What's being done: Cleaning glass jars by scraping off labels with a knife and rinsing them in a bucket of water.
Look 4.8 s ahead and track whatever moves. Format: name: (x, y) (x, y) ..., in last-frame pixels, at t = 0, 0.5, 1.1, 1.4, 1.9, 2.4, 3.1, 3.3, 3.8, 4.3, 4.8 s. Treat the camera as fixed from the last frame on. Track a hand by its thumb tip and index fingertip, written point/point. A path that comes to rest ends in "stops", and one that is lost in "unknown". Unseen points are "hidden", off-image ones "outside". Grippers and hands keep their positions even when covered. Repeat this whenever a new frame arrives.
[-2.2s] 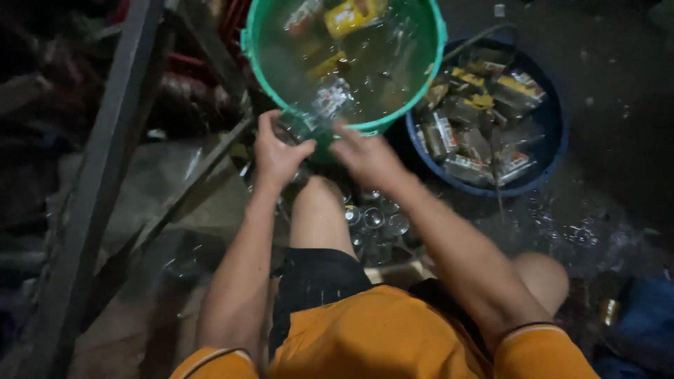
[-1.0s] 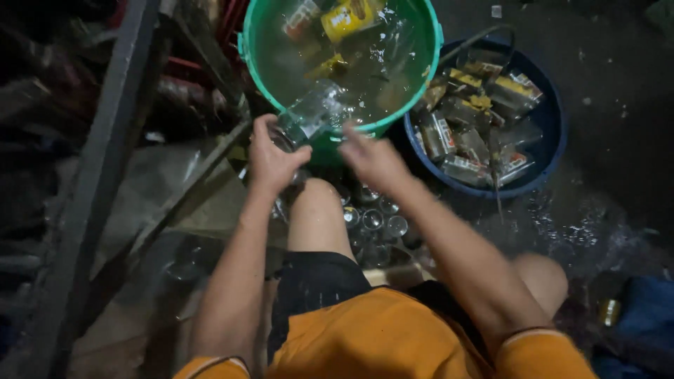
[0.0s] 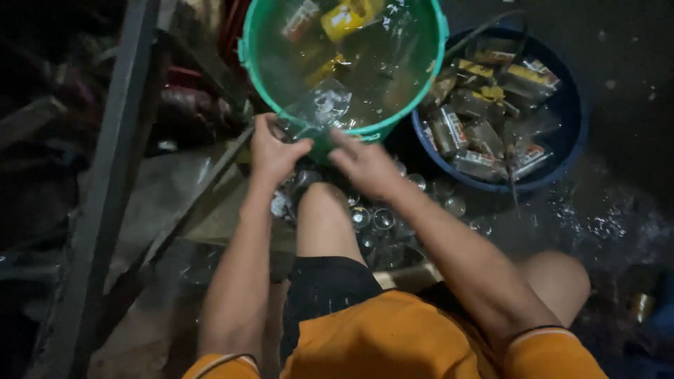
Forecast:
large kitchen knife: (313, 118) (379, 113) (367, 114) (332, 113) (339, 94) (342, 99) (348, 107) (346, 97) (340, 101) (344, 94) (336, 116)
clear glass jar: (313, 111) (332, 100) (323, 104) (314, 114) (315, 110) (317, 112) (318, 114) (319, 116) (320, 121) (320, 119) (318, 116)
left hand: (312, 142)/(280, 116) (325, 116)/(289, 77) (323, 127)/(282, 103) (312, 140)/(282, 122) (314, 140)/(285, 117) (315, 143)/(283, 112) (313, 144)/(283, 118) (313, 148)/(283, 112) (312, 155)/(285, 115) stops
right hand: (333, 154)/(329, 134) (380, 110)/(379, 122) (378, 153)/(377, 140) (347, 152)/(344, 134) (353, 136)/(351, 115) (349, 139)/(348, 119) (352, 147)/(352, 128) (362, 143)/(361, 125) (355, 144)/(353, 124) (357, 136)/(357, 118) (345, 154)/(344, 132)

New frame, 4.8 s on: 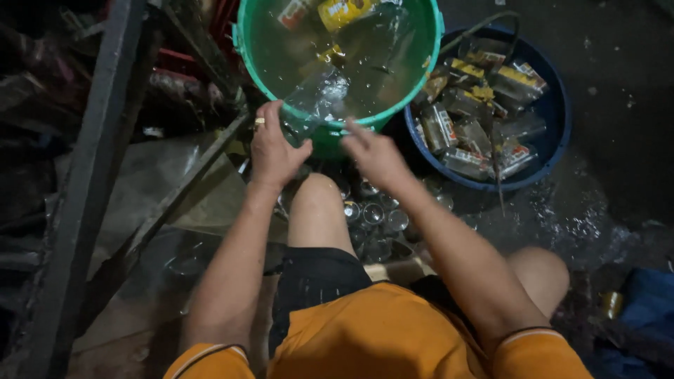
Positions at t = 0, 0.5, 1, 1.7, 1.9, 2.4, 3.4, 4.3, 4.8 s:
large kitchen knife: (332, 105) (341, 89) (336, 87) (328, 103) (316, 119) (362, 113) (334, 99) (295, 134) (313, 131)
clear glass jar: (313, 105) (313, 105) (309, 103) (308, 96) (308, 94) (334, 79) (298, 102) (305, 101) (304, 98)
left hand: (306, 145)/(282, 103) (310, 142)/(280, 100) (303, 135)/(272, 102) (302, 126)/(275, 103) (302, 125)/(275, 100) (328, 105)/(305, 74) (297, 128)/(267, 106) (298, 125)/(275, 100) (299, 135)/(267, 97)
right hand: (339, 144)/(340, 122) (353, 133)/(354, 114) (351, 134)/(351, 115) (340, 143)/(337, 121) (332, 149)/(329, 130) (362, 110)/(358, 123) (346, 153)/(348, 126) (331, 182)/(325, 151) (346, 178)/(340, 147)

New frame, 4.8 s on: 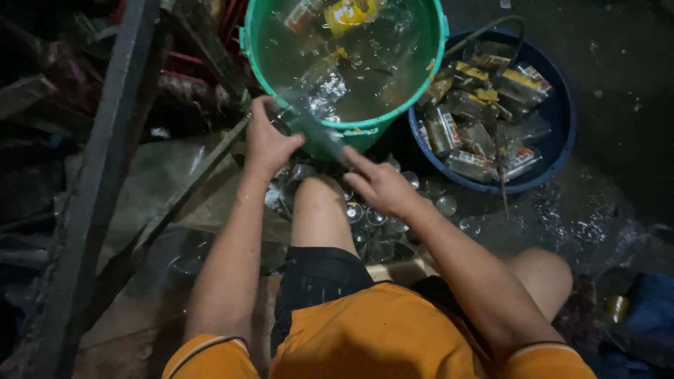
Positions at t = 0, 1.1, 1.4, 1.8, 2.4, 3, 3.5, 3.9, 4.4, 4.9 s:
large kitchen knife: (317, 133) (303, 137) (300, 134) (342, 114) (386, 109) (472, 132) (498, 137) (520, 141) (549, 147) (558, 123)
clear glass jar: (309, 100) (304, 103) (307, 104) (307, 101) (316, 97) (319, 91) (397, 147) (462, 199) (462, 218) (431, 204)
left hand: (303, 136)/(272, 99) (285, 143)/(265, 112) (302, 147)/(268, 106) (300, 134)/(268, 107) (322, 117)/(291, 78) (323, 111)/(301, 60) (430, 171)/(431, 113) (485, 209)/(465, 183) (485, 214)/(468, 204) (460, 196)/(444, 189)
right hand: (349, 179)/(343, 148) (338, 183)/(334, 153) (335, 183)/(328, 149) (350, 154)/(351, 128) (391, 100)/(384, 118) (465, 151)/(468, 137) (559, 173)/(546, 186) (597, 167)/(579, 171) (531, 190)/(547, 169) (546, 166)/(563, 138)

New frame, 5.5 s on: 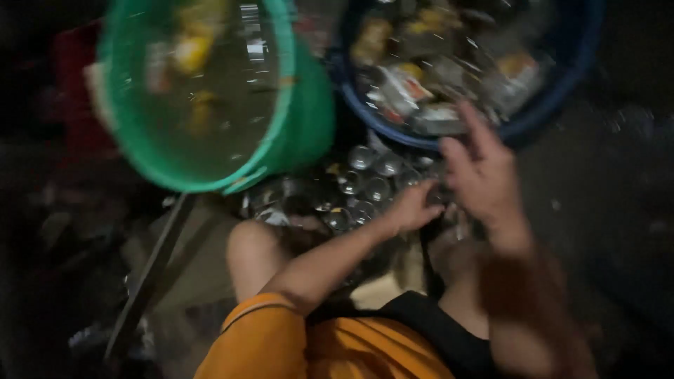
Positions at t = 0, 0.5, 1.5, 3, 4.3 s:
large kitchen knife: (455, 89) (417, 92) (416, 90) (188, 220) (161, 225)
clear glass jar: (438, 196) (409, 207) (409, 207) hidden hidden
clear glass jar: hidden hidden (234, 69) (181, 209) (188, 196)
left hand: (444, 209)/(439, 181) (204, 142)/(197, 132) (242, 79)/(207, 75) (199, 240)/(157, 217) (208, 224)/(175, 207)
right hand: (448, 141)/(460, 104) (418, 149)/(429, 119) (413, 146)/(426, 117) (219, 240)/(206, 221) (206, 248)/(193, 223)

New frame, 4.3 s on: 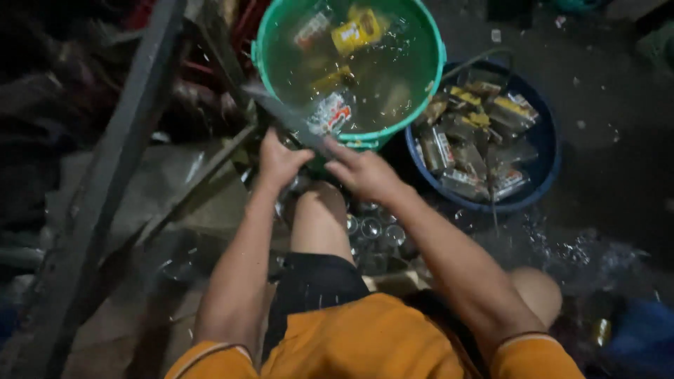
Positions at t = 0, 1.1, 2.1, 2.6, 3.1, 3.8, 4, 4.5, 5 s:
large kitchen knife: (298, 124) (302, 131) (382, 128) (133, 272) (236, 208) (363, 129) (356, 114) (349, 120) (341, 126)
clear glass jar: (316, 119) (319, 120) (352, 109) hidden hidden (320, 131) (318, 124) (308, 132) (303, 131)
left hand: (315, 152)/(292, 123) (315, 153)/(289, 127) (344, 122)/(319, 92) (132, 207)/(78, 194) unknown
right hand: (328, 164)/(321, 141) (331, 171)/(323, 146) (380, 122)/(378, 132) (160, 292)/(160, 286) (184, 306)/(168, 299) (366, 173)/(368, 156) (361, 169)/(365, 146) (353, 178)/(351, 152) (351, 175)/(349, 151)

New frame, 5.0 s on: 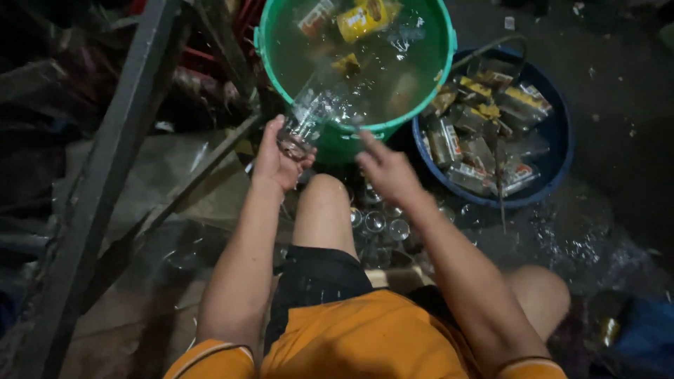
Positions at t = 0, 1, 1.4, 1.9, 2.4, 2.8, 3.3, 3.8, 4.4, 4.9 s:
large kitchen knife: (348, 114) (326, 110) (306, 134) (303, 127) (324, 118) (305, 133) (369, 109) (379, 116) (355, 102) (305, 123)
clear glass jar: (309, 119) (321, 124) (310, 120) (301, 115) (307, 116) (304, 114) (319, 98) (351, 84) (315, 113) (316, 115)
left hand: (282, 114)/(299, 138) (296, 129)/(297, 136) (285, 117)/(302, 127) (269, 123)/(298, 132) (276, 123)/(302, 137) (274, 118)/(304, 134) (312, 106)/(302, 116) (354, 86)/(318, 79) (319, 142)/(286, 103) (318, 147)/(287, 110)
right hand: (357, 164)/(356, 139) (350, 160)/(346, 133) (340, 178)/(335, 150) (340, 180)/(332, 153) (344, 167)/(339, 140) (342, 175)/(337, 146) (374, 133)/(369, 131) (390, 120)/(386, 133) (370, 150)/(371, 132) (342, 161)/(341, 143)

